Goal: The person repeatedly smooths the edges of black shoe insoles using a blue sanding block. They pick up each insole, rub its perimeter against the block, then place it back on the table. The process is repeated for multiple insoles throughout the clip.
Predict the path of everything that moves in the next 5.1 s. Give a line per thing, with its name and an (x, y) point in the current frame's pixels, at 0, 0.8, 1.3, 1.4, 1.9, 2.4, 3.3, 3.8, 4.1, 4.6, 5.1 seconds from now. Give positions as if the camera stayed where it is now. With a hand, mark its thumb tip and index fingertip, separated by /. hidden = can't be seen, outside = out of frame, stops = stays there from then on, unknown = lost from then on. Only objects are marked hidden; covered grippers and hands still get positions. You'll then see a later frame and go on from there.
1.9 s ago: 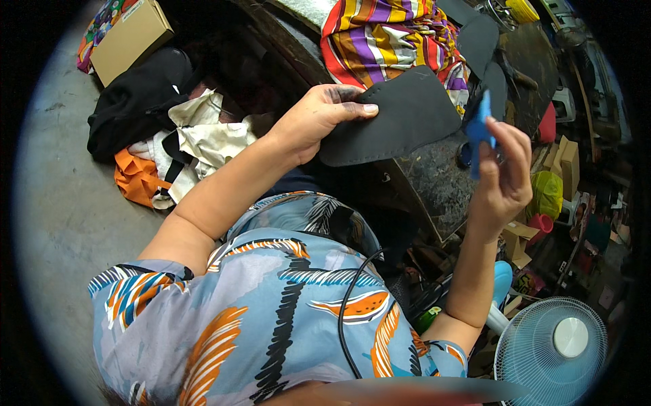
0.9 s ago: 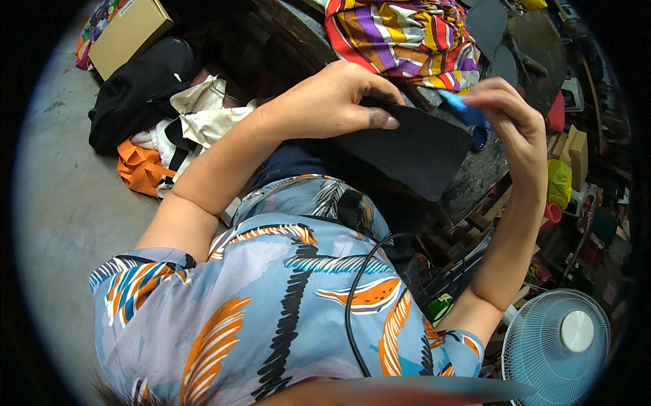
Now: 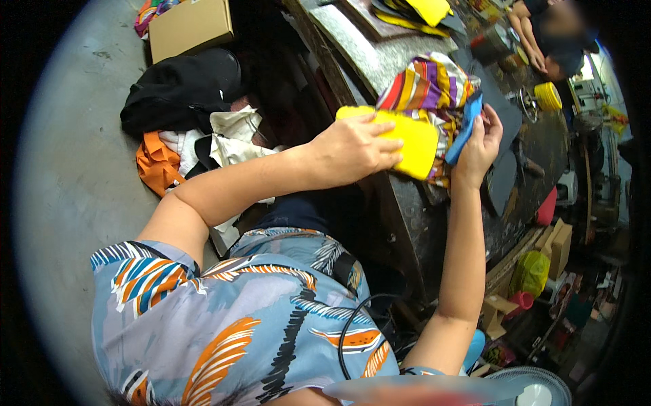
blue sanding block with dark tip: (465, 126) (485, 126) (476, 129) (475, 129) (475, 129) (482, 133) (463, 117) (466, 119) (469, 123) stops
black insole with yellow underside: (397, 140) (437, 127) (425, 115) (425, 115) (435, 125) (435, 114) (417, 107) stops
multicolored striped cloth: (429, 89) (447, 95) (430, 134) (428, 138) (445, 102) (446, 104) (435, 94) (438, 87) (431, 117) (432, 104) (431, 92)
left hand: (376, 164)/(396, 157) (447, 139)/(443, 81) (457, 71)/(453, 58) (448, 73)/(446, 39) (429, 141)/(450, 102) (428, 134)/(441, 99) (423, 83)/(428, 66) (421, 58)/(420, 53) (458, 75)/(475, 75) (446, 111)/(465, 112) (378, 133)/(401, 95)
right hand: (479, 116)/(484, 107) (493, 128)/(509, 125) (490, 122)/(505, 119) (489, 122)/(504, 119) (489, 121)/(505, 119) (502, 123)/(516, 122) (483, 111)/(499, 112) (486, 114)/(503, 119) (490, 120)/(505, 124) stops

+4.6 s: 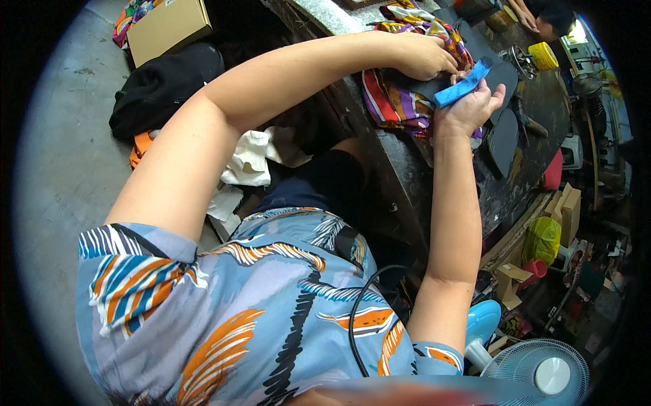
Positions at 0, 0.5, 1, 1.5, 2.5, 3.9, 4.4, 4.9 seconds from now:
blue sanding block with dark tip: (462, 84) (462, 84) (462, 83) (466, 91) (462, 86) (524, 232) (499, 243) (493, 216)
black insole with yellow underside: (419, 84) (419, 84) (408, 71) (413, 67) hidden hidden hidden hidden
black insole with yellow underside: (503, 78) (503, 78) (503, 78) (503, 78) (503, 78) (511, 87) (524, 108) (492, 142)
multicolored striped cloth: (419, 66) (416, 54) (417, 46) (420, 45) (435, 105) stops
left hand: (434, 71)/(455, 71) (364, 98)/(382, 57) (377, 69)/(378, 43) (374, 50)/(389, 33) outside (501, 108)/(484, 78) (495, 85)/(488, 71) (453, 131)/(450, 111)
right hand: (484, 80)/(501, 83) (482, 79)/(499, 81) (481, 80)/(499, 80) (485, 81)/(504, 79) (478, 75)/(500, 71) (542, 227)/(543, 216) (505, 243)/(517, 223) (496, 218)/(504, 198)

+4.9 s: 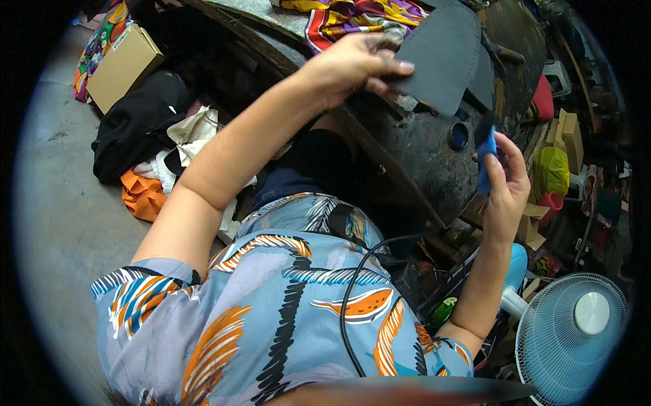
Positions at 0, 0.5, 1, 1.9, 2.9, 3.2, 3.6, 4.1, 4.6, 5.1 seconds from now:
blue sanding block with dark tip: (486, 152) (468, 132) (474, 109) (470, 122) (492, 95) (464, 112) (459, 126) (449, 145) (456, 141) (468, 116)
black insole with yellow underside: (440, 56) (417, 65) (431, 92) (378, 44) (408, 78) (402, 104) (393, 104) (384, 89) (384, 90) (399, 93)
left hand: (413, 71)/(406, 53) (397, 90)/(399, 87) (402, 111)/(409, 112) (383, 60)/(392, 74) (365, 68)/(382, 43) (372, 87)/(386, 67) (368, 90)/(373, 70) (360, 80)/(362, 68) (359, 80)/(361, 67) (373, 86)/(374, 78)
right hand: (489, 154)/(493, 130) (473, 139)/(471, 117) (465, 118)/(476, 104) (468, 128)/(476, 111) (497, 110)/(497, 88) (479, 118)/(464, 104) (464, 137)/(459, 116) (461, 157)/(453, 134) (471, 152)/(464, 131) (466, 129)/(473, 105)

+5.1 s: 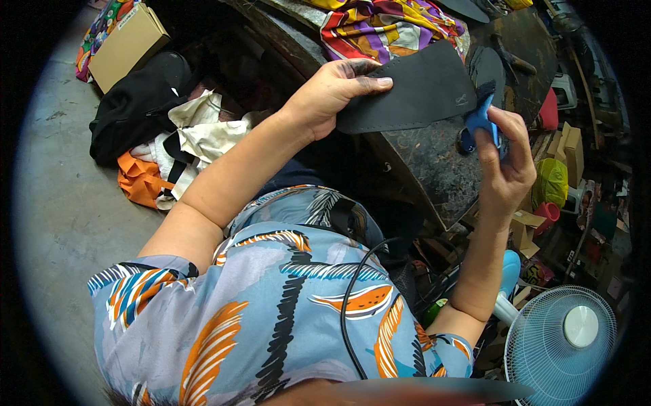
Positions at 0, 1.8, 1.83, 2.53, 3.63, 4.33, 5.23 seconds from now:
blue sanding block with dark tip: (481, 122) (457, 57) (462, 59) (417, 107) (461, 113) (479, 112) (475, 155)
black insole with yellow underside: (412, 91) (368, 56) (372, 52) (402, 52) (373, 43) (377, 82) (393, 113)
left hand: (388, 82)/(388, 74) (346, 47)/(345, 33) (344, 45)/(346, 34) (389, 65)/(394, 63) (390, 65)/(393, 56) (338, 65)/(335, 39) (350, 95)/(367, 70)
right hand: (478, 134)/(487, 112) (469, 38)/(466, 29) (470, 42)/(469, 32) (424, 116)/(424, 94) (467, 109)/(464, 91) (481, 120)/(481, 111) (484, 157)/(479, 146)

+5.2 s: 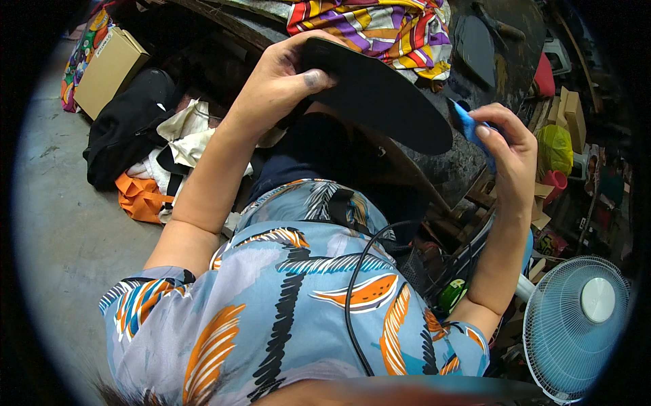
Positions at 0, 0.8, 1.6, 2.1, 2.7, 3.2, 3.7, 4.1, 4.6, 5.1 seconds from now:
blue sanding block with dark tip: (471, 128) (462, 140) (471, 114) (483, 96) (449, 87) (470, 45) (427, 1) (378, 6) (415, 2) (455, 6)
black insole with yellow underside: (376, 94) (373, 102) (388, 62) (398, 62) (413, 57) (354, 8) (338, 33) (349, 42) (329, 57) (322, 15)
multicolored striped cloth: (381, 28) (381, 28) (381, 28) (381, 28) (381, 28) (381, 28) (381, 28) outside outside outside
left hand: (327, 82)/(342, 54) (324, 73)/(339, 50) (336, 61)/(337, 48) (349, 68)/(355, 65) (364, 65)/(369, 64) (324, 31)/(340, 14) (300, 47)/(308, 20) (335, 40)/(332, 30) (306, 61)/(310, 45) (263, 24)/(282, 23)
right hand: (481, 130)/(474, 118) (479, 140)/(460, 126) (474, 120)/(480, 94) (478, 101)/(490, 79) (445, 107)/(455, 86) (485, 19)/(483, 8) outside outside outside outside

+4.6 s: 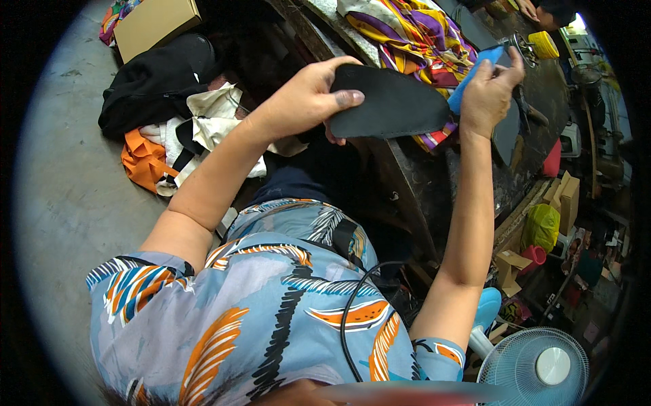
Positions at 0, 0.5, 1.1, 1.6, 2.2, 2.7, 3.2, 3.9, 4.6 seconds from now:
blue sanding block with dark tip: (472, 75) (503, 89) (456, 92) (452, 90) (459, 116) (497, 184) (499, 220) (495, 228) (492, 229)
black insole with yellow underside: (389, 101) (400, 63) (381, 42) (397, 56) (404, 64) outside hidden hidden hidden
multicolored striped cloth: (419, 51) (427, 60) (427, 60) (427, 60) (427, 60) (427, 60) (427, 60) (420, 69) (415, 70)
left hand: (369, 99)/(374, 83) (349, 49)/(360, 52) (354, 61)/(365, 74) (370, 70)/(377, 75) (375, 81)/(381, 82) outside outside (457, 51)/(468, 14) (465, 44)/(466, 22)
right hand: (481, 57)/(507, 47) (517, 71)/(543, 72) (472, 74)/(504, 71) (468, 85)/(474, 70) (458, 125)/(465, 101) (504, 186)/(512, 166) (506, 223)/(515, 207) (504, 230)/(513, 214) (500, 234)/(510, 213)

